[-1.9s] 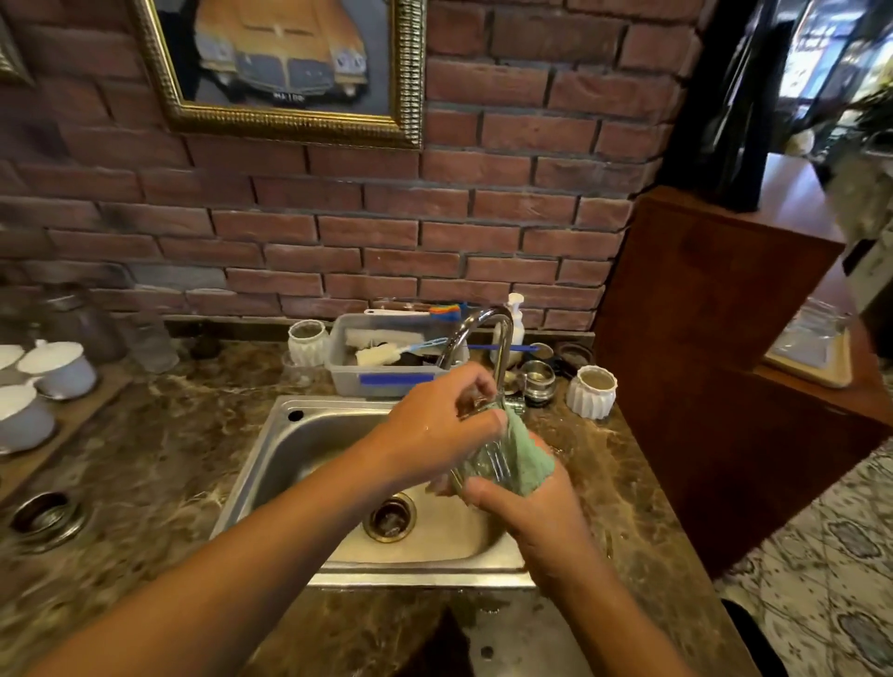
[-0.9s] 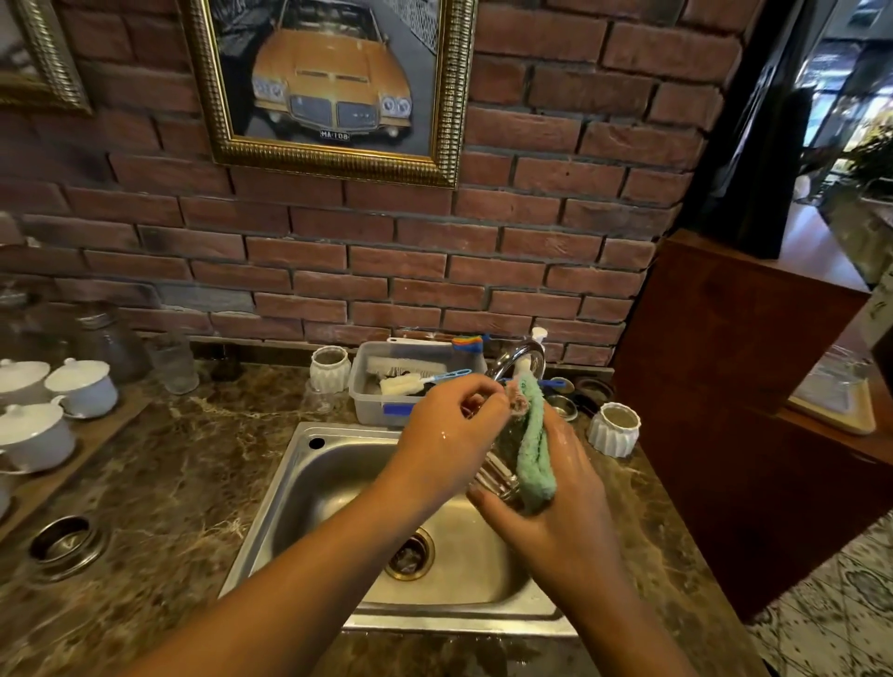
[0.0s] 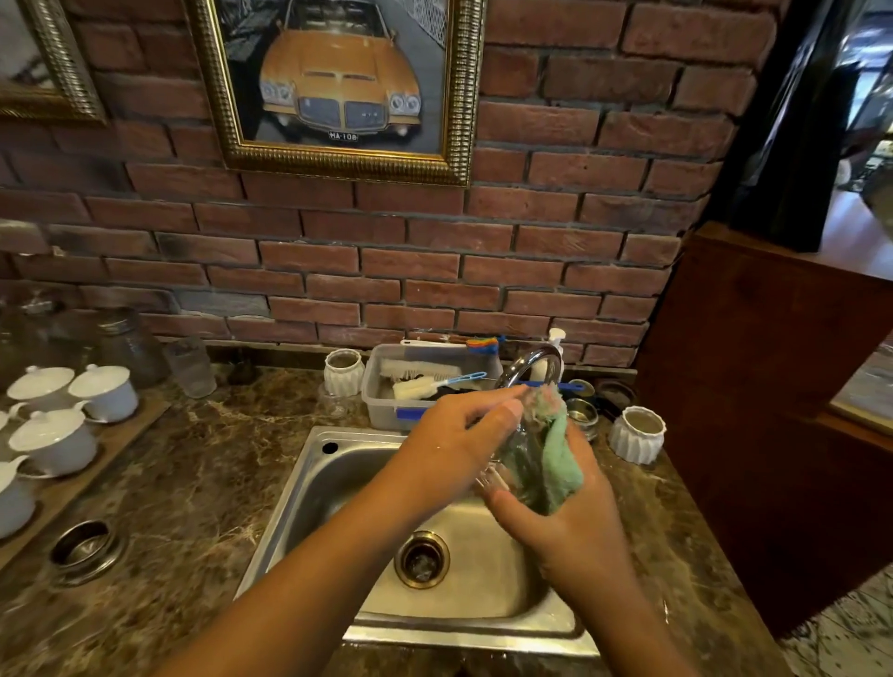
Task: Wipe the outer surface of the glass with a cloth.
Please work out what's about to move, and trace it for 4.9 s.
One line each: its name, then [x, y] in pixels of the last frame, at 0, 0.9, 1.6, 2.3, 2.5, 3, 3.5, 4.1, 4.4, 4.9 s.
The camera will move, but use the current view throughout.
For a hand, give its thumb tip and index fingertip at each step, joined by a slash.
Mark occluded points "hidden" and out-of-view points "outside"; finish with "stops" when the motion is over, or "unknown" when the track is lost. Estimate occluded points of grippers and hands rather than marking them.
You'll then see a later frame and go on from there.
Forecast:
clear faceted drinking glass: [511, 458] [491, 490] [488, 456] [482, 485] [490, 452] [488, 472] [500, 478] [496, 466] [497, 506] [489, 462]
green cloth: [555, 454] [533, 500] [523, 439] [529, 481] [528, 437] [534, 444] [545, 469] [534, 449] [537, 492] [512, 441]
left hand: [516, 401]/[536, 386] [503, 424]/[533, 410] [496, 389]/[509, 385] [475, 411]/[507, 398] [498, 392]/[507, 385] [474, 404]/[499, 391] [489, 420]/[513, 402] [499, 416]/[493, 383] [492, 434]/[507, 397] [498, 409]/[493, 391]
right hand: [478, 492]/[519, 404] [478, 508]/[456, 469] [442, 489]/[492, 383] [455, 502]/[454, 452] [452, 490]/[498, 386] [448, 500]/[467, 409] [459, 510]/[477, 442] [456, 515]/[482, 412] [491, 533]/[454, 474] [447, 503]/[496, 392]

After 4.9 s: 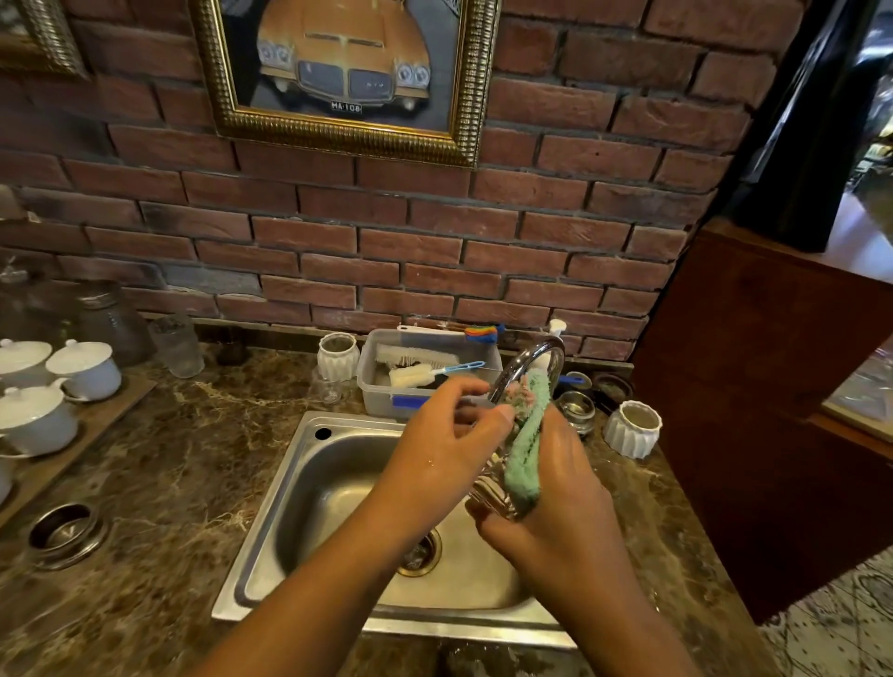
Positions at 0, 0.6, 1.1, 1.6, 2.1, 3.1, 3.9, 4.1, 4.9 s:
clear faceted drinking glass: [502, 461] [527, 497] [522, 452] [529, 457] [519, 492] [453, 474] [444, 502] [448, 497] [456, 503]
green cloth: [527, 440] [570, 475] [573, 448] [581, 440] [571, 474] [560, 442] [476, 519] [474, 510] [476, 536]
left hand: [514, 406]/[507, 386] [524, 432]/[525, 367] [524, 407]/[535, 379] [524, 410]/[512, 332] [518, 417]/[540, 382] [451, 415]/[483, 440] [427, 444]/[455, 459] [417, 437]/[446, 455] [404, 430]/[450, 455]
right hand: [458, 502]/[512, 388] [510, 517]/[473, 465] [486, 498]/[516, 399] [479, 511]/[507, 389] [480, 519]/[487, 426] [562, 424]/[549, 401] [450, 550]/[429, 518] [428, 556]/[418, 525] [417, 567]/[407, 527]

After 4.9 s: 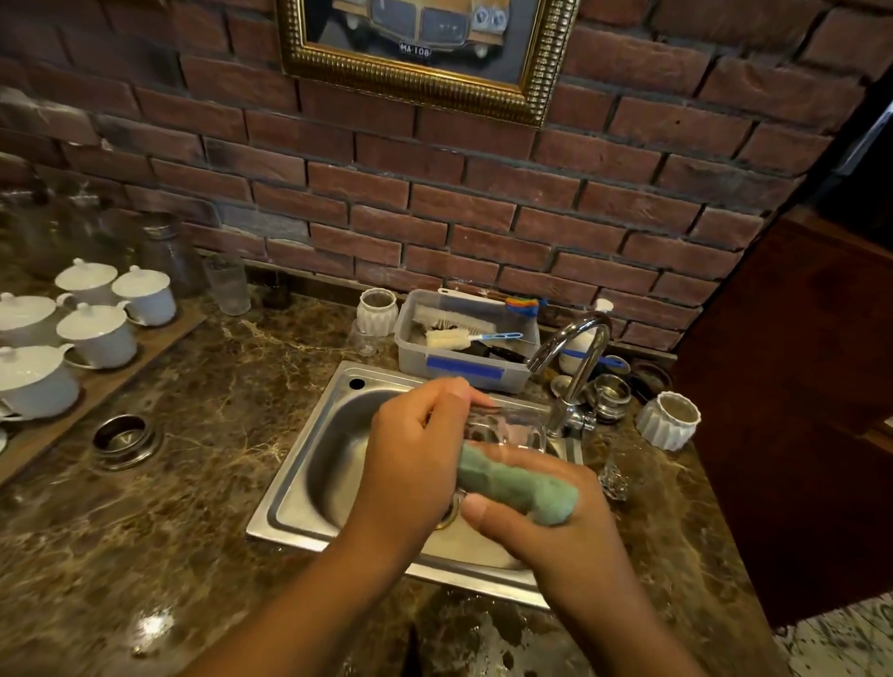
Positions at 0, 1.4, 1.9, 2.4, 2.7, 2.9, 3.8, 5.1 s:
clear faceted drinking glass: [500, 454] [525, 454] [505, 472] [492, 476] [494, 486] [481, 501] [447, 549] [264, 548]
green cloth: [519, 486] [549, 498] [534, 523] [523, 546] [518, 548] [524, 550] [504, 479] [320, 581]
left hand: [454, 377]/[497, 408] [516, 402]/[524, 424] [499, 404]/[497, 439] [486, 416]/[495, 443] [474, 418]/[480, 461] [494, 479]/[491, 470] [439, 492]/[501, 504] [288, 599]/[268, 510]
right hand: [457, 507]/[451, 468] [493, 497]/[478, 474] [465, 528]/[458, 494] [461, 535]/[449, 501] [450, 548]/[446, 504] [498, 528]/[450, 505] [486, 477]/[474, 474] [314, 595]/[296, 555]

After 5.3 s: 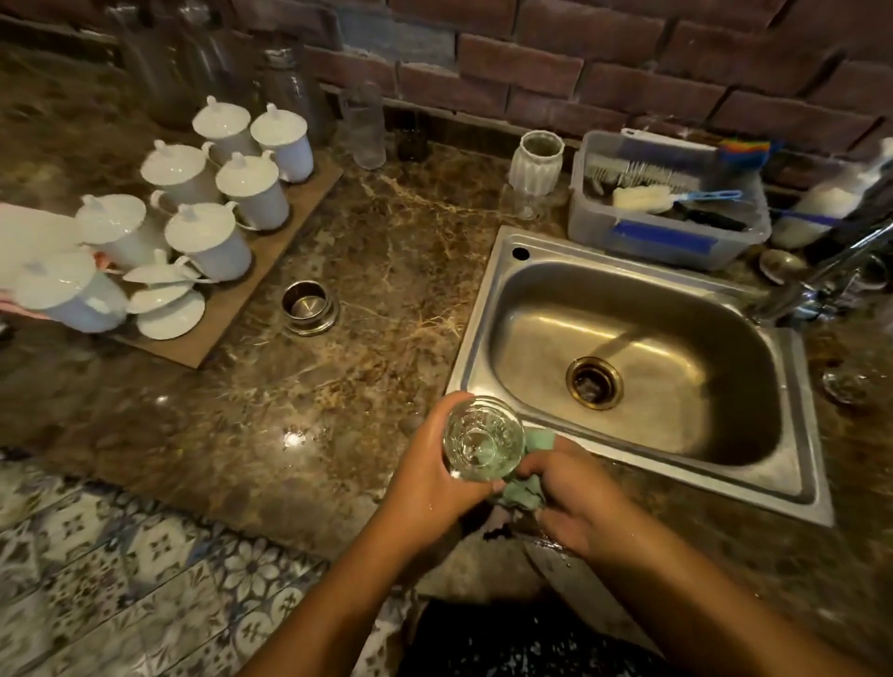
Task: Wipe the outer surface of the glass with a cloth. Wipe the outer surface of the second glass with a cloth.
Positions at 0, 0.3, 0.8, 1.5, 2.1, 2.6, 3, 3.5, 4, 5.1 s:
clear faceted drinking glass: [483, 440] [430, 433] [383, 415] [376, 412] stops
clear faceted drinking glass: [851, 382] [851, 382] [851, 382] [851, 382] [851, 382] [851, 382] [851, 382] [854, 384] outside outside
green cloth: [526, 472] [473, 449] [427, 427] [502, 432] outside outside outside outside outside outside
left hand: [503, 485]/[477, 400] [443, 469]/[423, 395] [398, 443]/[372, 378] [448, 402]/[433, 370] outside/[856, 519] outside outside [885, 393]/outside outside outside
right hand: [517, 480]/[495, 443] [467, 456]/[454, 426] [430, 438]/[413, 405] [504, 443]/[491, 413] outside/[884, 501] outside outside outside outside outside

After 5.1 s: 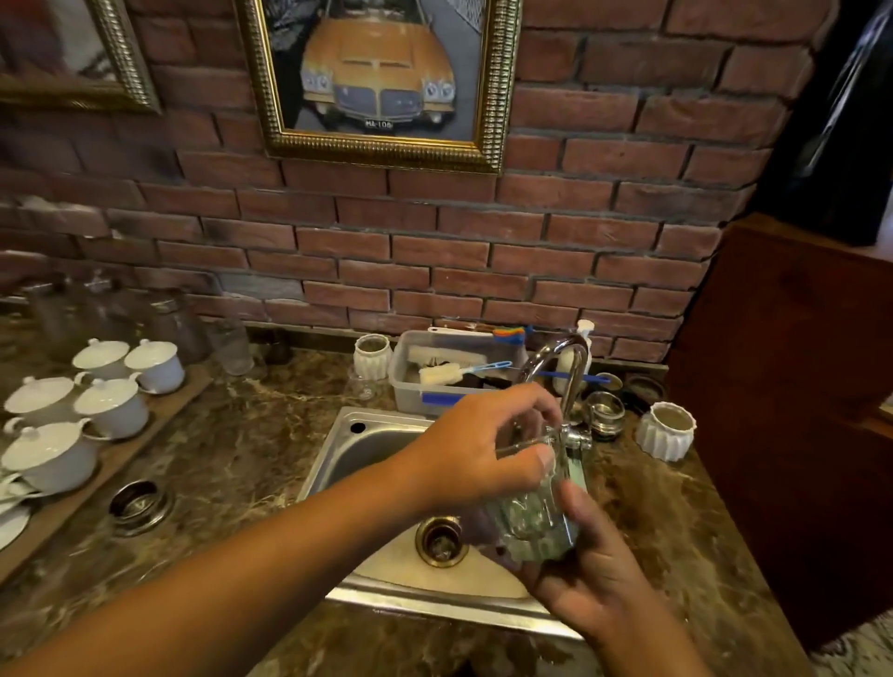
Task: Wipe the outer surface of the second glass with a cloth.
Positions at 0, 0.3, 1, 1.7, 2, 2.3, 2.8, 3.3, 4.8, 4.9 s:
clear faceted drinking glass: [530, 500] [508, 475] [516, 492] [511, 447] [511, 497] [505, 465] [508, 488] [525, 452] [444, 522] [444, 522]
green cloth: [565, 510] [549, 462] [537, 500] [554, 436] [547, 476] [553, 446] [546, 472] [578, 443] [542, 486] [548, 474]
left hand: [554, 446]/[560, 432] [529, 424]/[540, 406] [516, 430]/[539, 379] [519, 421]/[511, 360] [516, 429]/[532, 369] [521, 425]/[525, 395] [519, 432]/[513, 352] [502, 429]/[498, 426] [441, 511]/[445, 463] [438, 508]/[446, 462]
right hand: [567, 541]/[506, 474] [476, 490]/[500, 416] [552, 531]/[488, 461] [462, 504]/[500, 409] [535, 548]/[482, 458] [466, 499]/[512, 405] [502, 527]/[489, 439] [484, 476]/[522, 421] [542, 473]/[531, 468] [542, 486]/[543, 458]

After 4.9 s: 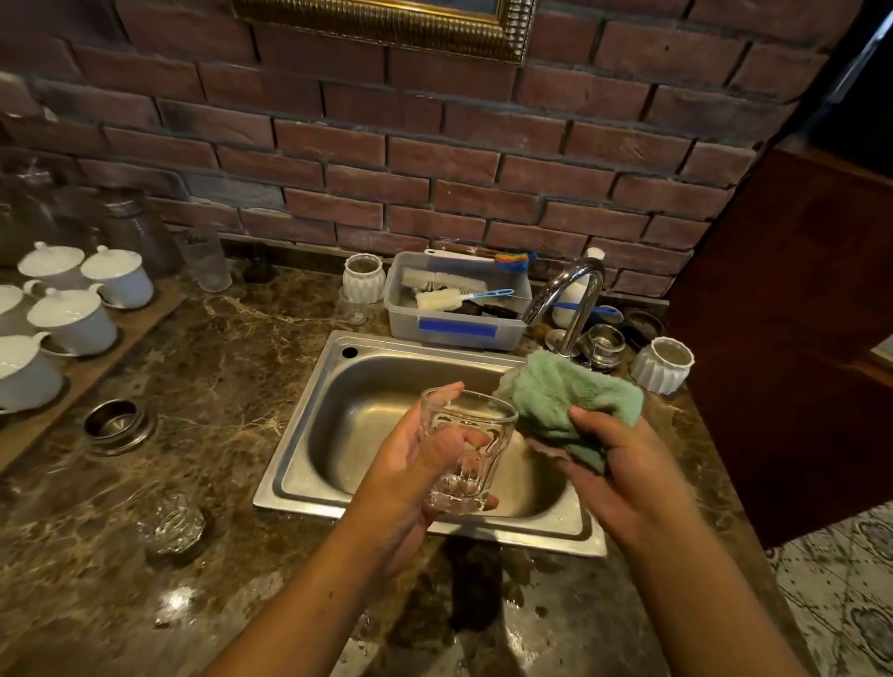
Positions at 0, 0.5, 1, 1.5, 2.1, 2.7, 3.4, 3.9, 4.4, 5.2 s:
clear faceted drinking glass: [465, 451] [444, 464] [451, 443] [451, 425] [482, 430] [483, 422] [474, 417] [490, 410] [472, 475] [407, 471]
green cloth: [573, 405] [490, 419] [476, 455] [472, 447] [514, 444] [504, 462] [484, 469] [520, 416] [518, 483] [486, 506]
left hand: [476, 439]/[467, 389] [439, 410]/[463, 414] [429, 381]/[462, 410] [437, 376]/[458, 399] [465, 387]/[480, 389] [454, 361]/[470, 392] [460, 364]/[471, 384] [479, 368]/[493, 377] [505, 414]/[546, 480] [439, 518]/[402, 444]
right hand: [566, 416]/[567, 388] [511, 469]/[465, 406] [443, 483]/[434, 452] [432, 470]/[427, 458] [453, 495]/[462, 427] [454, 484]/[452, 435] [479, 481]/[440, 455] [474, 488]/[460, 408] [519, 515]/[480, 478] [485, 484]/[463, 479]

